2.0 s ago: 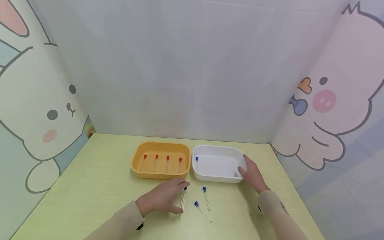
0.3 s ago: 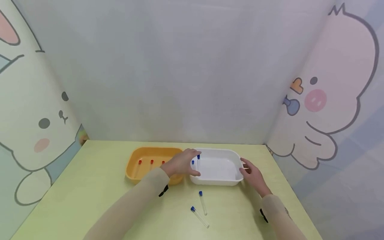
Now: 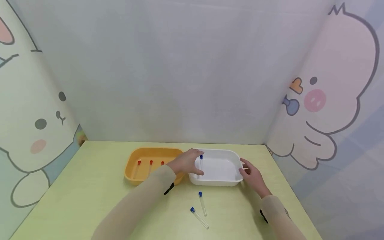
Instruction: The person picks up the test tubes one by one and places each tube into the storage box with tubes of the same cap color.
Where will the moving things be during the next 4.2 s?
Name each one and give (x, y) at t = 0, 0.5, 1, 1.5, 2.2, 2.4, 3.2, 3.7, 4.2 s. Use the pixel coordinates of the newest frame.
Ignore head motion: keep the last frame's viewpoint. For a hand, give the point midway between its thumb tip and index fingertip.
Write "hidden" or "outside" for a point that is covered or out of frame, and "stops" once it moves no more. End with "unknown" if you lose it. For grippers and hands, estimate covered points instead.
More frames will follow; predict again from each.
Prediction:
blue-capped test tube: (201, 164) (202, 167) (204, 169) stops
left hand: (204, 165) (206, 168) (208, 171) (208, 172) (209, 172) (209, 172) (212, 165) (206, 172) (212, 195)

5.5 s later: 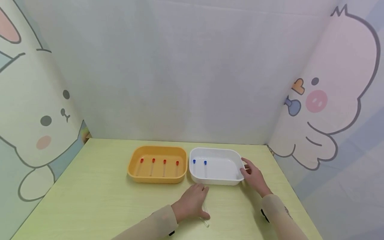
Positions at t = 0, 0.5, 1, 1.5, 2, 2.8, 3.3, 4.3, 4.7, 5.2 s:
blue-capped test tube: hidden (207, 204) (213, 191) (214, 169) (217, 163) (218, 169) stops
left hand: (209, 207) (212, 205) (218, 191) (219, 169) (223, 163) (222, 170) (222, 171) (220, 166) (213, 164) (208, 165)

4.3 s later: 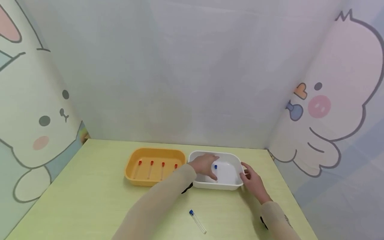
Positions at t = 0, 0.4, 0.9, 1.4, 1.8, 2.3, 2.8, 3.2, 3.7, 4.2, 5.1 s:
blue-capped test tube: (197, 221) (197, 221) (197, 221) (197, 221) (197, 221) (197, 221) (198, 222) (194, 220) (190, 216) (194, 213) (216, 173)
left hand: (219, 170) (213, 167) (208, 169) (205, 181) (203, 204) (196, 224) (195, 231) (193, 228) (192, 225) (197, 220) (220, 176)

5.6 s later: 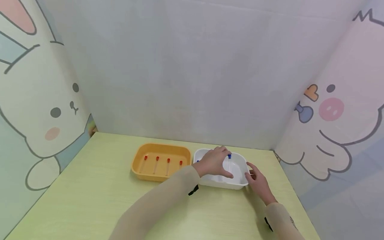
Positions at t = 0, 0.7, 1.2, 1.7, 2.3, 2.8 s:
blue-capped test tube: (229, 165) (236, 168) (236, 170) (234, 173) stops
left hand: (233, 167) (239, 171) (241, 172) (239, 178) (239, 177) (237, 171)

